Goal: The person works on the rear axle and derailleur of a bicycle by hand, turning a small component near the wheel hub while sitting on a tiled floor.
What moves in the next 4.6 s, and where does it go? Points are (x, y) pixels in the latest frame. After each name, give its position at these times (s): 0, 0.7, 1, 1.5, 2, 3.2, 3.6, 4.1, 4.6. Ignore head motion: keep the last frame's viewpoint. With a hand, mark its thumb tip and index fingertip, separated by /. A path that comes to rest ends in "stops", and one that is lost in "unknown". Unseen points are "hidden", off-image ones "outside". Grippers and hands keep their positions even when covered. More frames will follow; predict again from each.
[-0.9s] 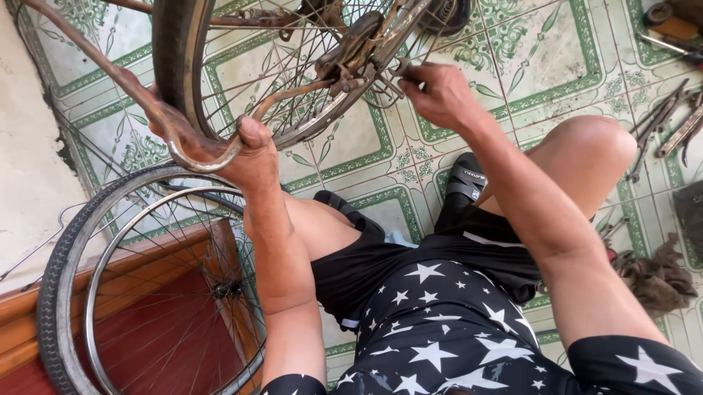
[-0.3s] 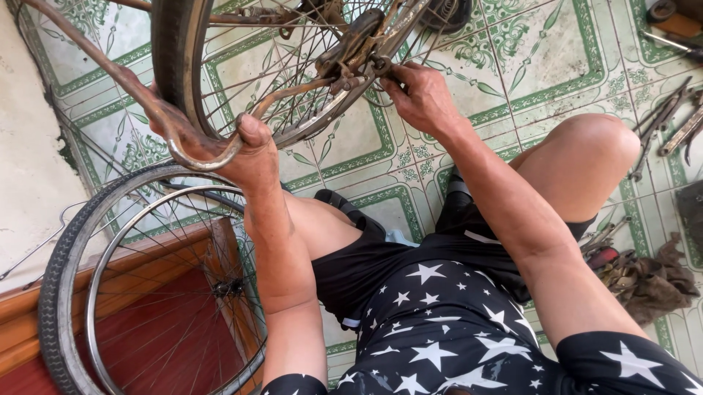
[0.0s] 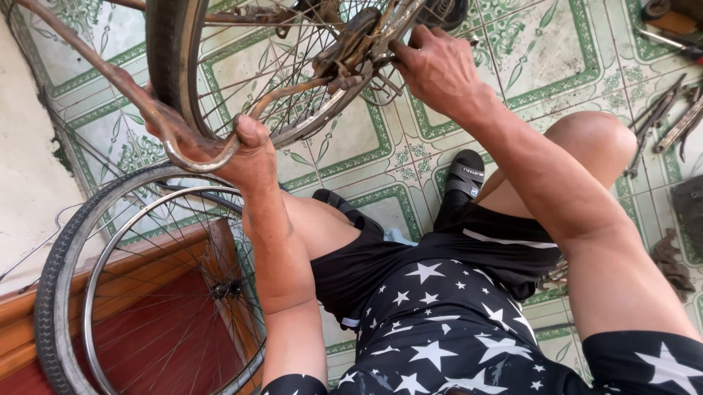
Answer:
small metal wrench: (391, 57) (396, 70) (412, 102) (594, 87) outside (512, 10) (356, 67) stops
left hand: (243, 125)/(155, 117) (242, 125)/(153, 118) (217, 122)/(131, 122) (178, 114)/(126, 109) (299, 79)/(257, 62) (186, 98)/(111, 81) (176, 96)/(136, 63) (189, 55)/(135, 40) (192, 73)/(139, 56)
right hand: (395, 65)/(397, 45) (402, 78)/(402, 66) (411, 104)/(410, 96) (583, 92)/(592, 81) outside (480, 20)/(483, 21) (339, 69)/(346, 78) (345, 66)/(343, 83) (349, 62)/(349, 84)

